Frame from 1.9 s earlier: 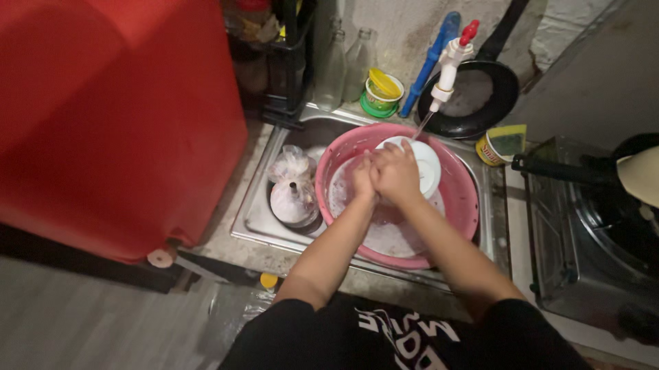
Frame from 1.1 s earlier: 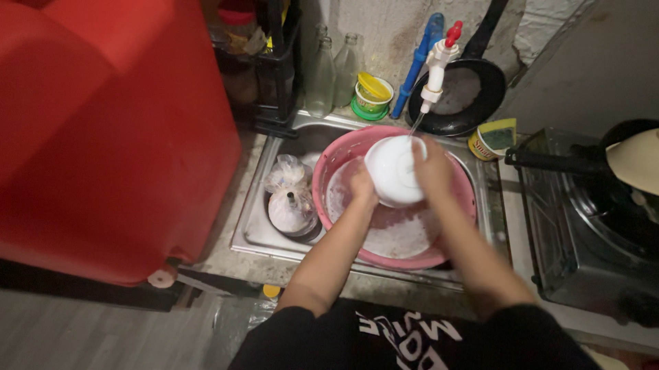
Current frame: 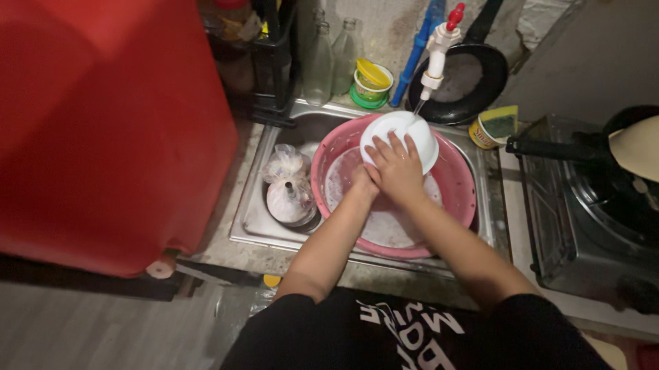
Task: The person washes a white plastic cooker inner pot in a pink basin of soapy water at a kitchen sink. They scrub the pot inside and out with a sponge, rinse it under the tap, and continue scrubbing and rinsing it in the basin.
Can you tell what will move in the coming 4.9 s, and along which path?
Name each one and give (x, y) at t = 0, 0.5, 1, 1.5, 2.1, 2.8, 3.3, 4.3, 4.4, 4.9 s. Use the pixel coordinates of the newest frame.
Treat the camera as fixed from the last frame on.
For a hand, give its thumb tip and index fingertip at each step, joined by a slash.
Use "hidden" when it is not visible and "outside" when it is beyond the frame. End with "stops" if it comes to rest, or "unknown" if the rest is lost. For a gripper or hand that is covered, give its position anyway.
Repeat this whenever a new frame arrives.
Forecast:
shallow white bowl: (399, 144) (400, 155) (414, 146) (407, 135) (399, 139) (399, 140) (415, 146) (405, 142) (402, 143) (410, 142)
left hand: (366, 159)/(380, 150) (371, 158)/(384, 149) (391, 149)/(395, 134) (359, 145)/(390, 152) (376, 146)/(373, 138) (366, 141)/(378, 144) (368, 144)/(394, 154) (365, 142)/(379, 139) (365, 143)/(376, 140) (367, 146)/(397, 156)
right hand: (367, 165)/(367, 148) (439, 137)/(411, 130) (416, 139)/(410, 134) (372, 139)/(369, 133) (386, 166)/(399, 152) (377, 186)/(372, 165) (381, 168)/(391, 169) (373, 132)/(365, 140) (373, 150)/(374, 154) (381, 161)/(387, 159)

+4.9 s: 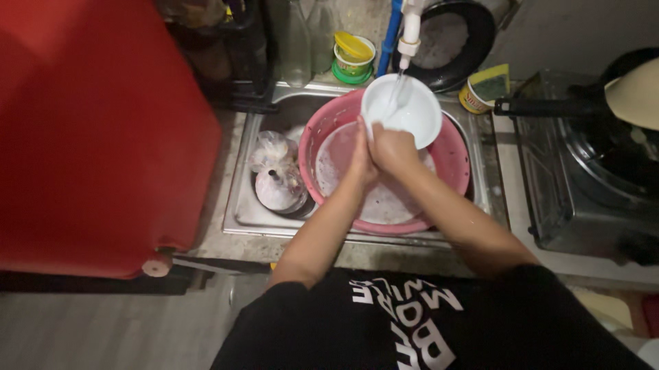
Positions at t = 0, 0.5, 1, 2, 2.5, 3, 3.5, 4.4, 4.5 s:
shallow white bowl: (402, 113) (388, 121) (389, 125) (405, 139) (404, 140) (393, 130) (384, 130) (391, 133) (390, 136)
left hand: (356, 121)/(390, 129) (370, 136)/(363, 132) (358, 130)/(361, 133) (369, 132)/(386, 141) (364, 133)/(380, 141) (357, 132)/(370, 137) (351, 133)/(357, 132) (355, 132)/(366, 129) (351, 134)/(364, 131)
right hand: (372, 136)/(379, 133) (370, 145)/(366, 159) (397, 161)/(398, 157) (388, 119)/(387, 109) (373, 146)/(364, 110) (368, 167)/(370, 135) (389, 156)/(393, 150) (433, 105)/(420, 112) (427, 106)/(421, 112)

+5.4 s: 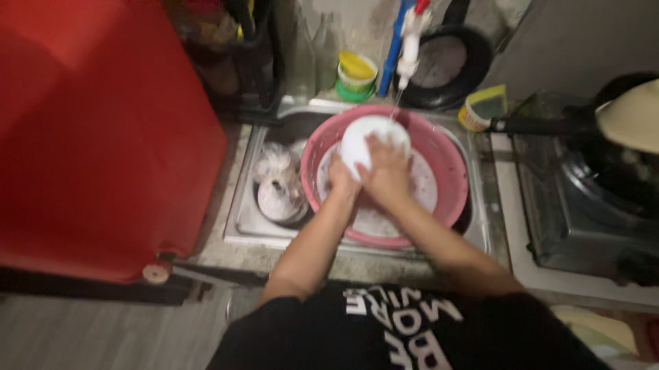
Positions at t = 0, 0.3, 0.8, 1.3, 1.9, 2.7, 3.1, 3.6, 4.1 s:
shallow white bowl: (375, 147) (379, 157) (385, 154) (386, 155) (402, 178) outside outside outside hidden
left hand: (340, 150)/(356, 137) (337, 154)/(353, 147) (341, 150)/(355, 143) (345, 148)/(363, 143) (367, 163)/(377, 162) outside outside outside/(631, 78) outside
right hand: (361, 165)/(371, 140) (383, 118)/(380, 107) (407, 17)/outside (401, 34)/outside (436, 167)/(420, 164) outside outside outside outside

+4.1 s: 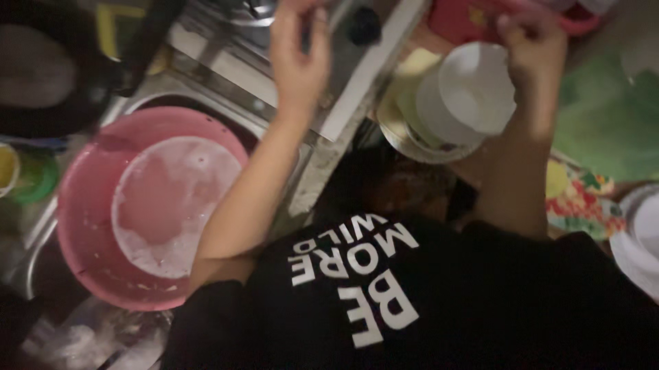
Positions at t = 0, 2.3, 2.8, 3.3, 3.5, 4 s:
deep white plastic pot: (466, 94) (52, 274) (55, 272) (60, 267) (58, 269) (64, 253)
left hand: (321, 14)/(317, 5) (74, 287)/(72, 277) (81, 282)/(70, 282) stops

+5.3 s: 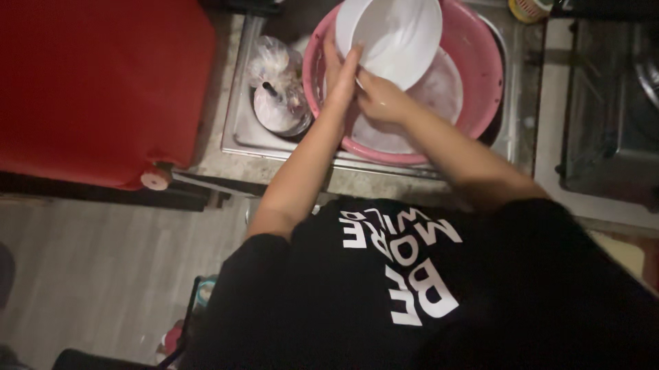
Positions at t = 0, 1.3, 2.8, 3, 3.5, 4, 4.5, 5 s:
deep white plastic pot: (390, 39) (387, 37) (388, 25) (385, 32) (398, 19) (385, 27) (396, 44) (391, 26)
left hand: (358, 43)/(334, 19) (354, 37)/(332, 15) (358, 40)/(337, 14) (358, 39)/(339, 11) (360, 42)/(342, 21) (352, 41)/(333, 17) (357, 45)/(348, 31) (349, 37)/(339, 26)
right hand: (361, 94)/(352, 65) (347, 42)/(338, 38) (348, 52)/(339, 52) (372, 86)/(366, 79) outside/(361, 7) (385, 75)/(392, 72) (401, 19)/(403, 20) (365, 48)/(370, 29)

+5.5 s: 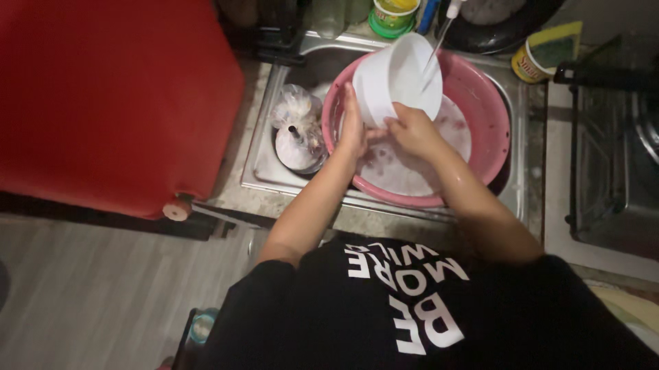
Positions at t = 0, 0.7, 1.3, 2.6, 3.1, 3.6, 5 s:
deep white plastic pot: (398, 82) (415, 90) (420, 97) (422, 96) (406, 104) (410, 109) (402, 121)
left hand: (349, 89)/(364, 90) (360, 95)/(375, 94) (376, 105)/(376, 101) (371, 91)/(382, 85) (355, 97)/(363, 95) (362, 101)/(375, 95) (356, 103)/(366, 102)
right hand: (386, 122)/(382, 113) (440, 101)/(429, 87) (472, 102)/(446, 90) (455, 105)/(443, 98) (463, 74)/(457, 68) outside (550, 32)/(562, 42)

